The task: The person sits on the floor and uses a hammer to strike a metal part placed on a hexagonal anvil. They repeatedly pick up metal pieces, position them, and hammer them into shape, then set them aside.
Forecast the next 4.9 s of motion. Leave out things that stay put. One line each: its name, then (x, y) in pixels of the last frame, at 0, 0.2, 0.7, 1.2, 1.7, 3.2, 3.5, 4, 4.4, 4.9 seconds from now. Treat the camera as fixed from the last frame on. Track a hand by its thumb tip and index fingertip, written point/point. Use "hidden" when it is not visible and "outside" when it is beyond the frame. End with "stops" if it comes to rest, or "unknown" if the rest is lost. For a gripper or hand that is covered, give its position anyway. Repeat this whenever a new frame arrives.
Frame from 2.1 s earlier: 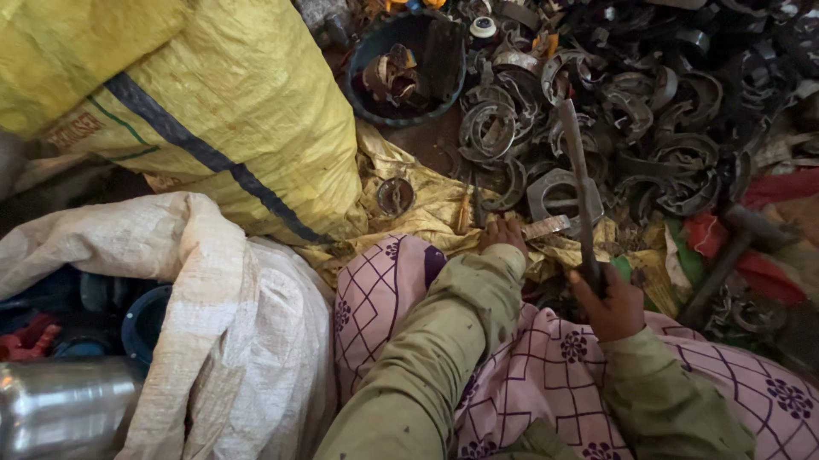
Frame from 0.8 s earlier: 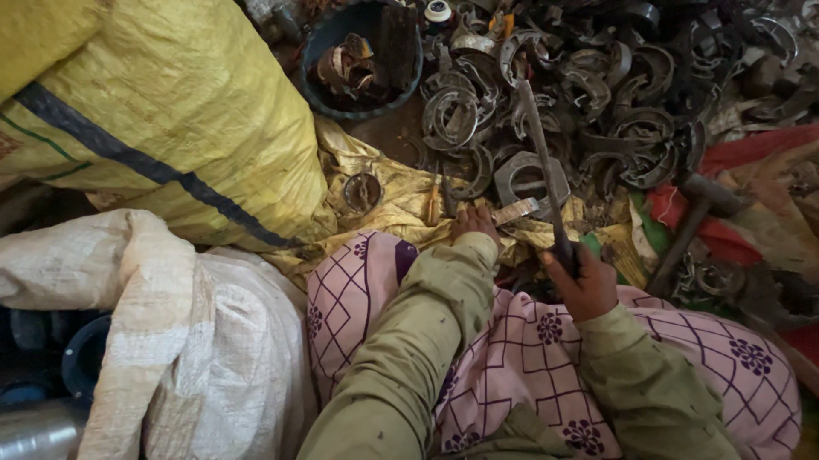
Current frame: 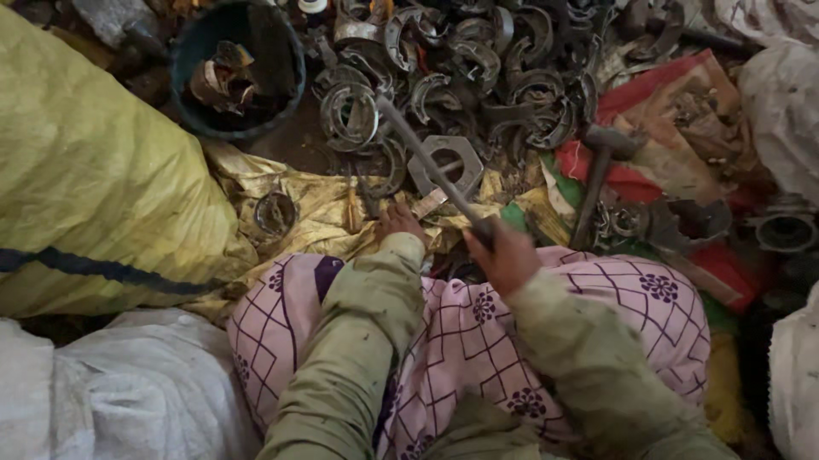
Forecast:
long metal blade with dark handle: (433, 169) (445, 203) (473, 198) (436, 194) (455, 206) (380, 148) (435, 162) (440, 159) (441, 194) (432, 184)
left hand: (411, 219)/(400, 203) (412, 220)/(398, 203) (424, 231)/(399, 207) (416, 220)/(396, 189) (423, 225)/(395, 193) (409, 229)/(394, 206) (419, 232)/(396, 201) (416, 227)/(395, 201) stops
right hand: (471, 239)/(485, 235) (463, 238)/(486, 243) (484, 230)/(502, 232) (456, 230)/(478, 237) (469, 225)/(488, 227) (483, 251)/(494, 244) (474, 223)/(494, 236) (470, 221)/(488, 234) (467, 224)/(484, 232) (469, 229)/(488, 238)

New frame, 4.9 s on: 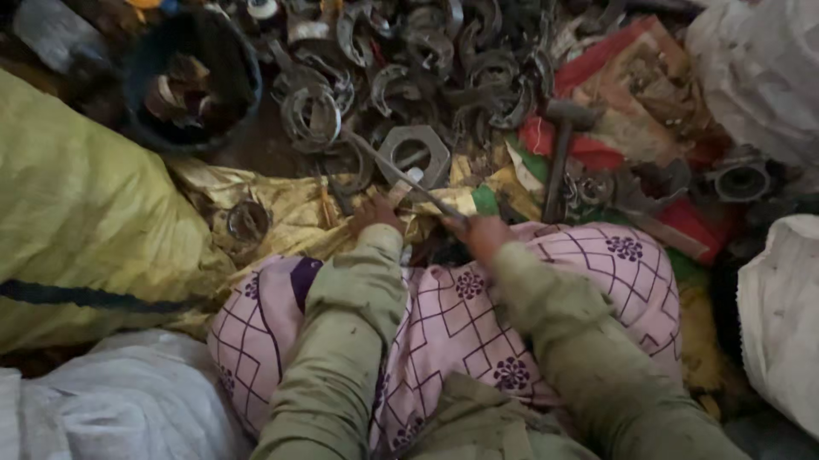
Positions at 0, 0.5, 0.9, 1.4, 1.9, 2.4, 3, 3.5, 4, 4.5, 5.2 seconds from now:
long metal blade with dark handle: (406, 178) (392, 152) (434, 108) (455, 109) (475, 106) (400, 145) (388, 144) (414, 118) (383, 130) (381, 129) (392, 159)
right hand: (448, 217)/(467, 224) (452, 225)/(468, 228) (474, 220)/(488, 225) (484, 207)/(497, 216) (487, 196)/(500, 212) (456, 215)/(479, 223) (462, 234)/(478, 238) (471, 224)/(484, 233) (463, 226)/(484, 236) (462, 233)/(478, 240) (440, 221)/(456, 226)

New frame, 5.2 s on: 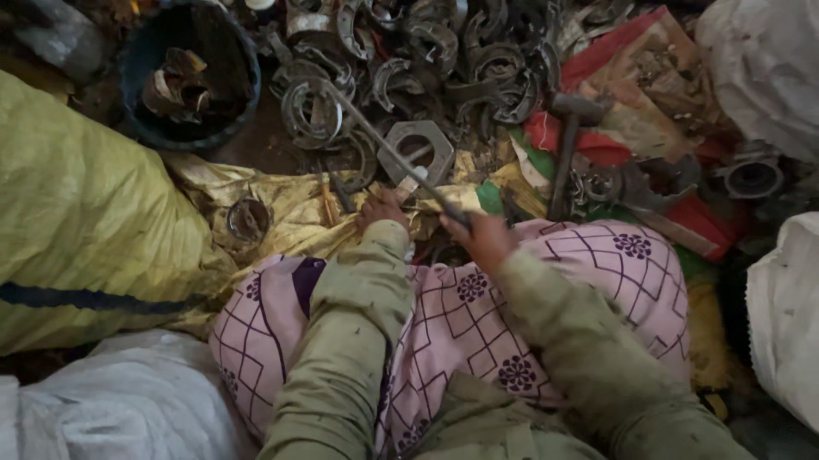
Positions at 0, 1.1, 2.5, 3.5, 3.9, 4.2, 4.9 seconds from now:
long metal blade with dark handle: (394, 153) (489, 160) (488, 157) (497, 94) (415, 168) (439, 122) (438, 125)
curved metal brake shoe: (409, 184) (398, 184) (391, 179) (394, 177) (384, 184) stops
left hand: (402, 215)/(385, 196) (385, 172)/(374, 168) (386, 206)/(377, 194) (372, 192)/(371, 189) (363, 199)/(361, 199) (366, 202)/(365, 203) (389, 206)/(369, 200)
right hand: (443, 217)/(459, 221) (460, 197)/(468, 213) (460, 203)/(467, 210) (478, 213)/(477, 225) (438, 222)/(445, 223) (457, 223)/(461, 224) (454, 214)/(462, 237)

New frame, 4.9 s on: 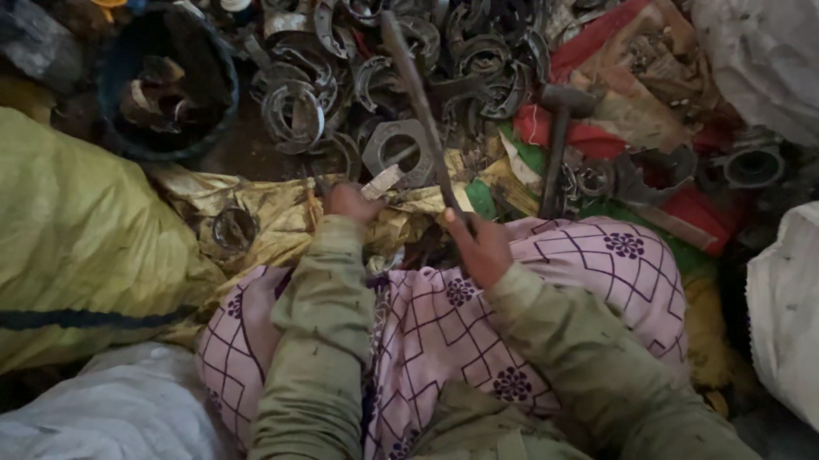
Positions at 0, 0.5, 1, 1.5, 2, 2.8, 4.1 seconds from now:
long metal blade with dark handle: (426, 121) (396, 175) (394, 171) (393, 166) (392, 160) (473, 101) (427, 135)
curved metal brake shoe: (381, 181) (376, 190) (392, 188) (394, 188) (393, 191) (398, 187) (400, 187)
left hand: (384, 204)/(364, 199) (366, 205)/(366, 194) (380, 202)/(373, 200) (383, 206)/(375, 200) (387, 208)/(374, 202) (383, 208)/(376, 204) (390, 203)/(373, 193)
right hand: (445, 213)/(456, 235) (420, 227)/(439, 227) (442, 226)/(439, 206) (436, 222)/(449, 211) (432, 219)/(444, 220) (464, 231)/(466, 218) (457, 210)/(469, 215)

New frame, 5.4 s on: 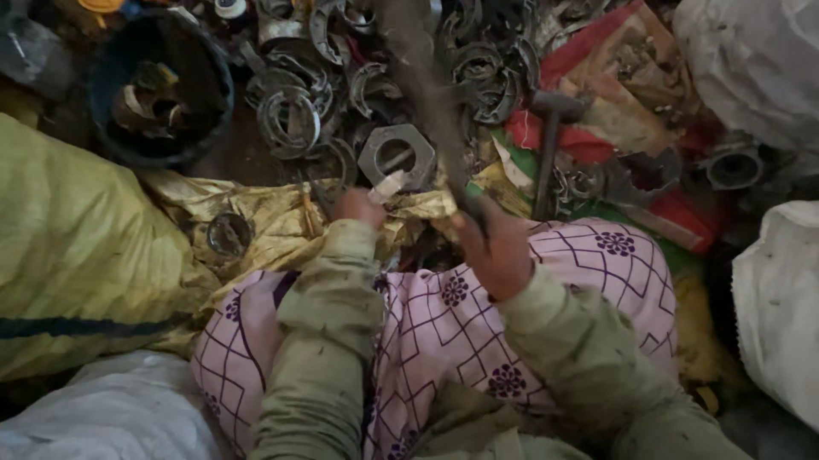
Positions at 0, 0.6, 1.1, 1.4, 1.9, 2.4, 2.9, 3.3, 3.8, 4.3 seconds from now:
long metal blade with dark handle: (435, 109) (415, 105) (472, 98) (401, 180) (387, 175) (387, 173) (417, 189) (432, 121) (437, 115) (455, 107)
left hand: (376, 203)/(373, 197) (383, 211)/(376, 207) (375, 207)/(369, 201) (381, 202)/(367, 203) (379, 213)/(368, 203) (387, 191)/(371, 189) (387, 193)/(372, 190) (387, 206)/(378, 204) stops
right hand: (462, 226)/(465, 220) (462, 233)/(464, 232) (466, 211)/(468, 218) (425, 224)/(444, 223) (422, 224)/(438, 218) (430, 218)/(448, 218) (437, 226)/(459, 231) (442, 208)/(455, 208) (443, 216)/(459, 219) (458, 219)/(465, 216)

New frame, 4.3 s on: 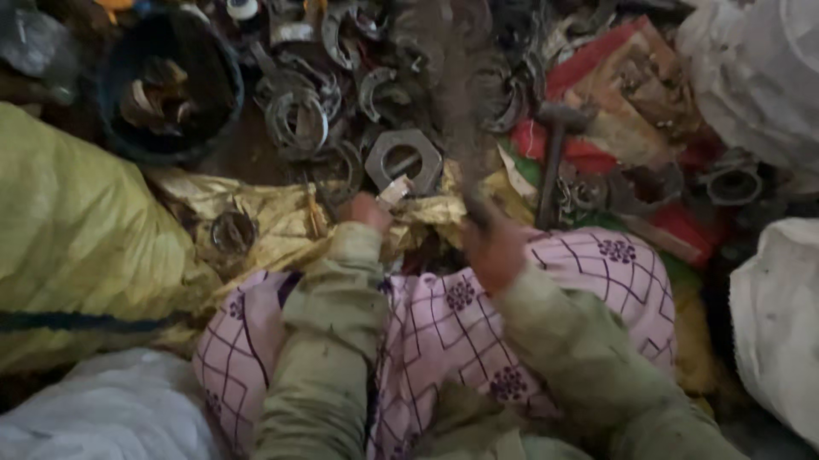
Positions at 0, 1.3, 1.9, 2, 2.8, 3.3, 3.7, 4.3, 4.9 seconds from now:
long metal blade with dark handle: (461, 115) (387, 175) (392, 135) (431, 116) (397, 184) (428, 188) (415, 188) (398, 188) (387, 181)
curved metal brake shoe: (393, 193) (386, 199) (390, 198) (390, 200) (383, 200) (387, 197) (391, 198) (384, 207) (381, 204)
right hand: (460, 225)/(467, 223) (429, 228)/(441, 234) (441, 228)/(462, 234) (455, 231)/(467, 234) (431, 230)/(449, 229) (439, 228)/(462, 243) (448, 227)/(464, 220) (432, 235)/(448, 235) (425, 230)/(437, 231)

